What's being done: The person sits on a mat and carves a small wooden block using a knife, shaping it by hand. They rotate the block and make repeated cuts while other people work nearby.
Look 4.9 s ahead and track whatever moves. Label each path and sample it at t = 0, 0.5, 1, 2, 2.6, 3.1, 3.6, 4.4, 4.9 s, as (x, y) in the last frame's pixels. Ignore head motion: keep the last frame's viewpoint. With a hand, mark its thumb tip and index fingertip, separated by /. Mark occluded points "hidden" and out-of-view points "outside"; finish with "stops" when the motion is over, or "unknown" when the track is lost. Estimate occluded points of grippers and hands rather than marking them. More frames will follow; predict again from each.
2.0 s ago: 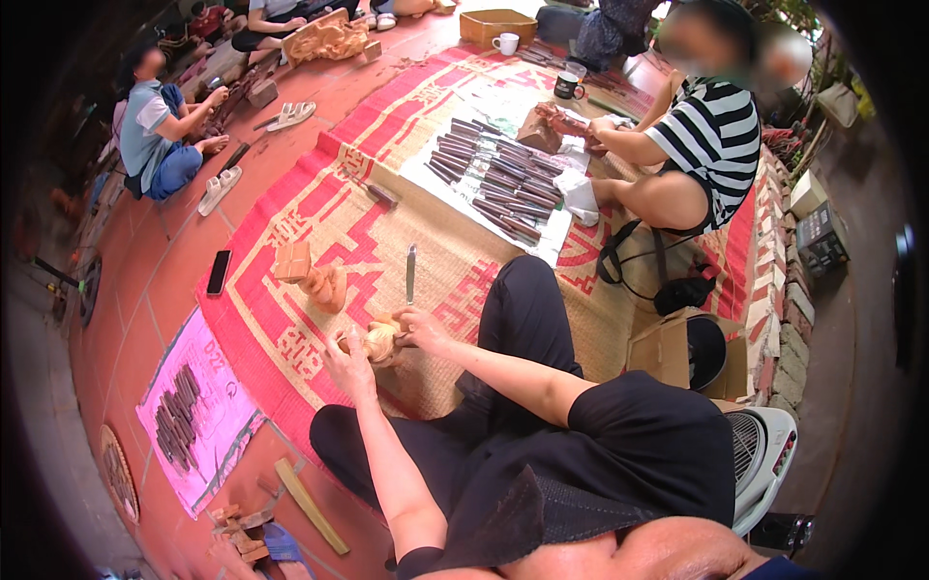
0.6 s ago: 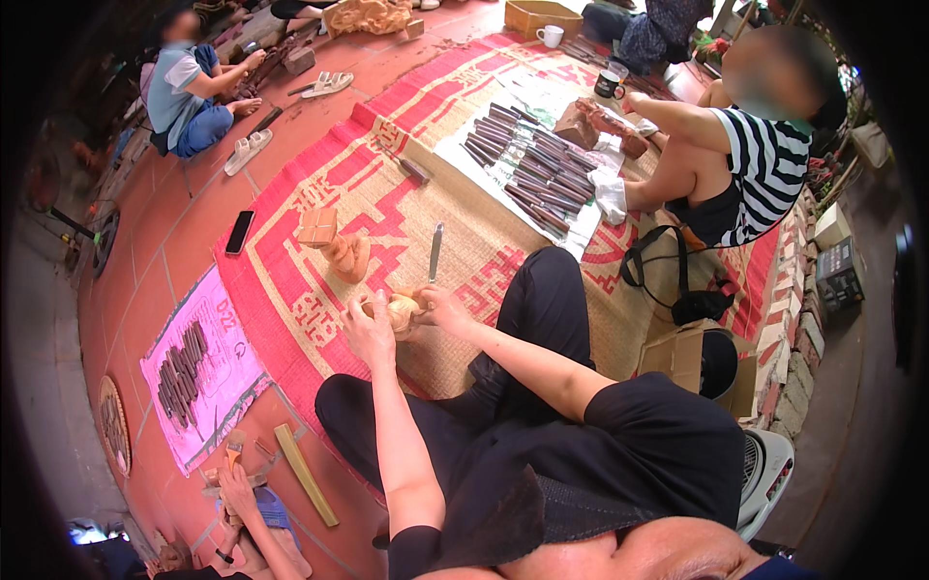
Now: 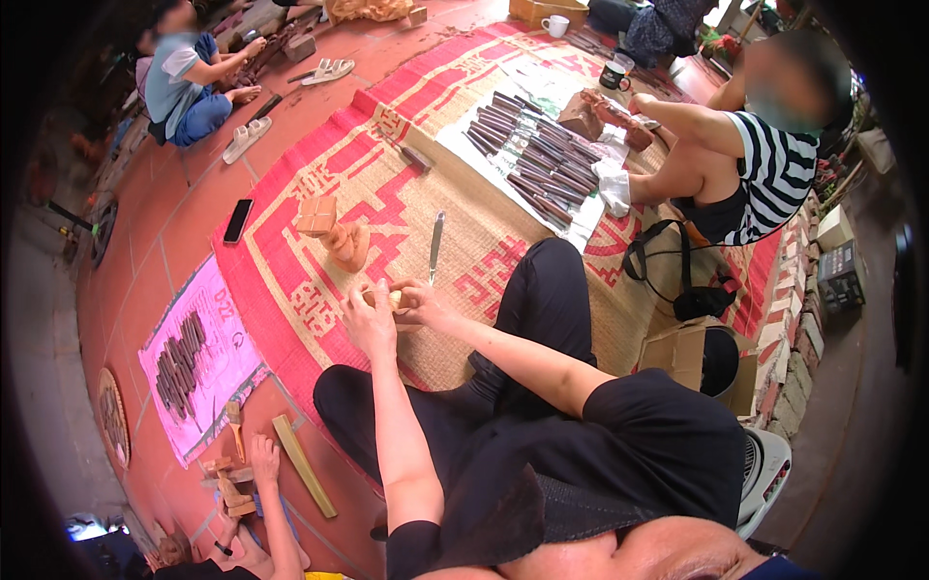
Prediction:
right hand: (399, 314)/(400, 300) (405, 312)/(403, 298) (412, 308)/(408, 292) (400, 303)/(398, 290) (404, 300)/(405, 280) (400, 303)/(398, 285) (405, 306)/(410, 298) stops

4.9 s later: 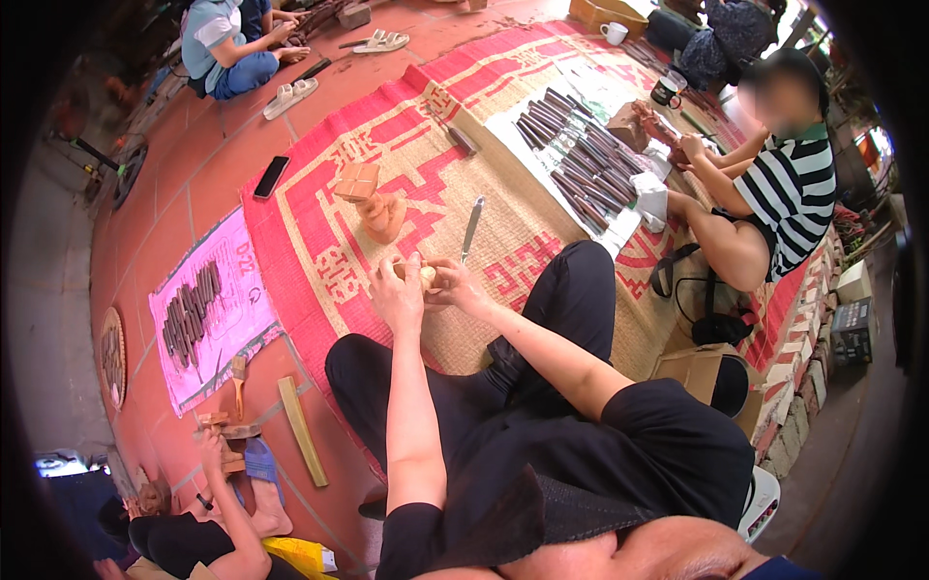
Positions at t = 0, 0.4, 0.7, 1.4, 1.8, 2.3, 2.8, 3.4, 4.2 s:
left hand: (415, 257)/(394, 260) (418, 257)/(396, 260) (416, 258)/(395, 262) (410, 257)/(391, 261) (405, 259)/(389, 262) (391, 259)/(379, 265) (405, 257)/(388, 262) (403, 261)/(387, 265) (425, 253)/(405, 254)
right hand: (428, 297)/(433, 282) (422, 297)/(428, 282) (433, 292)/(435, 275) (426, 301)/(426, 280) (419, 299)/(416, 280) (426, 297)/(431, 281) (420, 304)/(424, 288) (437, 294)/(438, 275) (442, 277)/(442, 256)

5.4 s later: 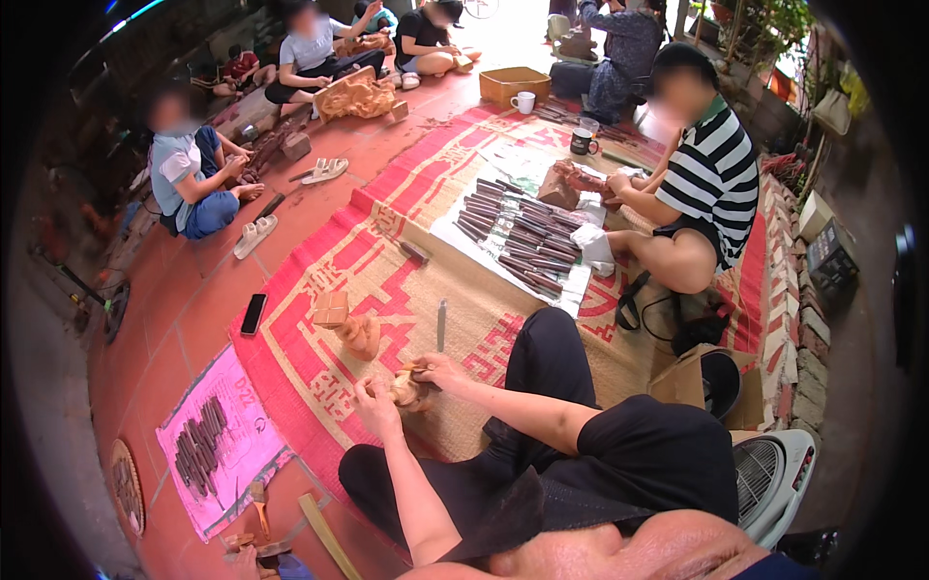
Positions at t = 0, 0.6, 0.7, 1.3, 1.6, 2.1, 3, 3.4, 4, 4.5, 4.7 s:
small dark carving knife: (417, 368) (414, 369) (422, 366) hidden hidden hidden (426, 369) (427, 370) (411, 380) (415, 380) (430, 382)
left hand: (379, 376)/(370, 381) (398, 367)/(383, 374) (398, 369)/(382, 375) (395, 368)/(381, 376) (391, 371)/(378, 377) (388, 373)/(376, 377) (393, 368)/(380, 375) (387, 371)/(375, 377) (378, 375)/(370, 382) stops
right hand: (413, 379)/(410, 365) (411, 370)/(413, 365) (417, 368)/(420, 366) (404, 372)/(407, 370) (403, 370)/(406, 366) (404, 376)/(405, 373) (422, 373)/(426, 365) (421, 375)/(429, 370) (410, 390)/(416, 381) (414, 392)/(421, 382) (424, 386)/(431, 377)

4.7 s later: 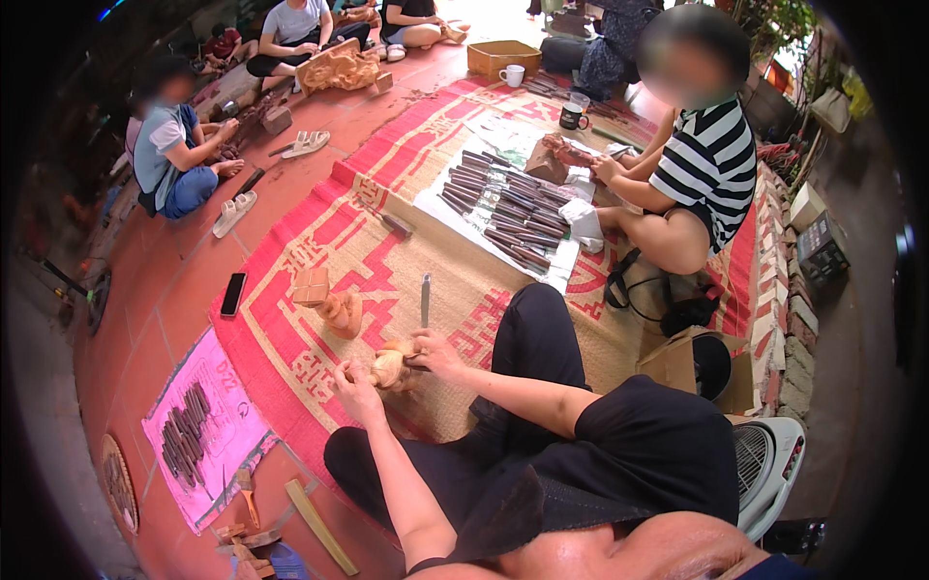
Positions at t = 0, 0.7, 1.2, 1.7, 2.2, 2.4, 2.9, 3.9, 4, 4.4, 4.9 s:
left hand: (355, 359)/(349, 366) (355, 361)/(349, 366) (349, 363)/(345, 369) (360, 356)/(352, 362) (373, 344)/(361, 352) (361, 350)/(351, 357) (354, 356)/(349, 364) (356, 355)/(350, 363) stops
right hand: (407, 365)/(414, 355) (405, 372)/(409, 360) (404, 379)/(397, 366) (395, 381)/(396, 367) (413, 372)/(405, 354) (403, 377)/(398, 363) (404, 381)/(399, 367) (392, 382)/(391, 370) (395, 380)/(396, 369) (401, 370)/(399, 357) (400, 362)/(400, 348)

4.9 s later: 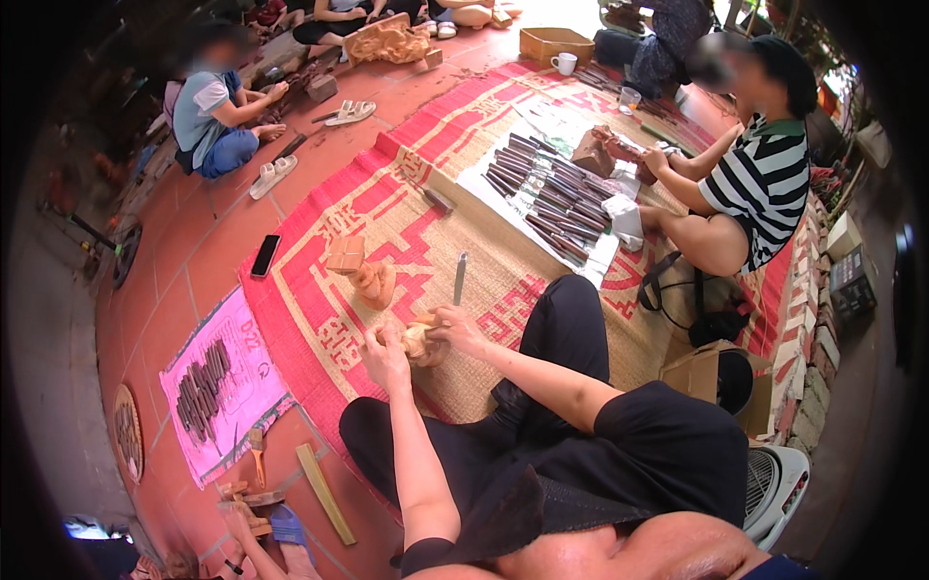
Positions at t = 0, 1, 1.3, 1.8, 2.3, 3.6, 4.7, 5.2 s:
left hand: (390, 322)/(381, 331) (401, 319)/(387, 326) (405, 317)/(390, 325) (409, 317)/(393, 323) (405, 317)/(391, 324) (409, 317)/(393, 324) (410, 315)/(394, 322) (398, 320)/(386, 326)

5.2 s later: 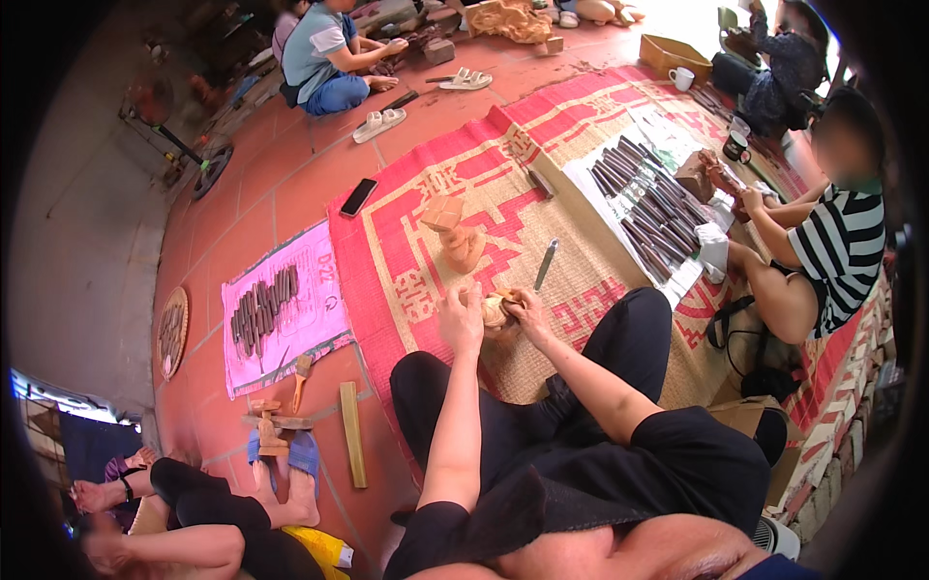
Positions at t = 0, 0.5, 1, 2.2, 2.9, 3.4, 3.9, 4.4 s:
left hand: (476, 287)/(462, 291) (474, 286)/(460, 292) (479, 284)/(464, 288) (486, 283)/(470, 286) (477, 282)/(466, 288) (479, 286)/(464, 292) (487, 280)/(468, 282) (498, 279)/(477, 280)
right hand: (504, 306)/(509, 299) (506, 315)/(512, 303) (513, 318)/(514, 301) (503, 331)/(506, 319) (496, 322)/(491, 301) (499, 314)/(498, 303) (501, 306)/(505, 303) (514, 301)/(512, 291)

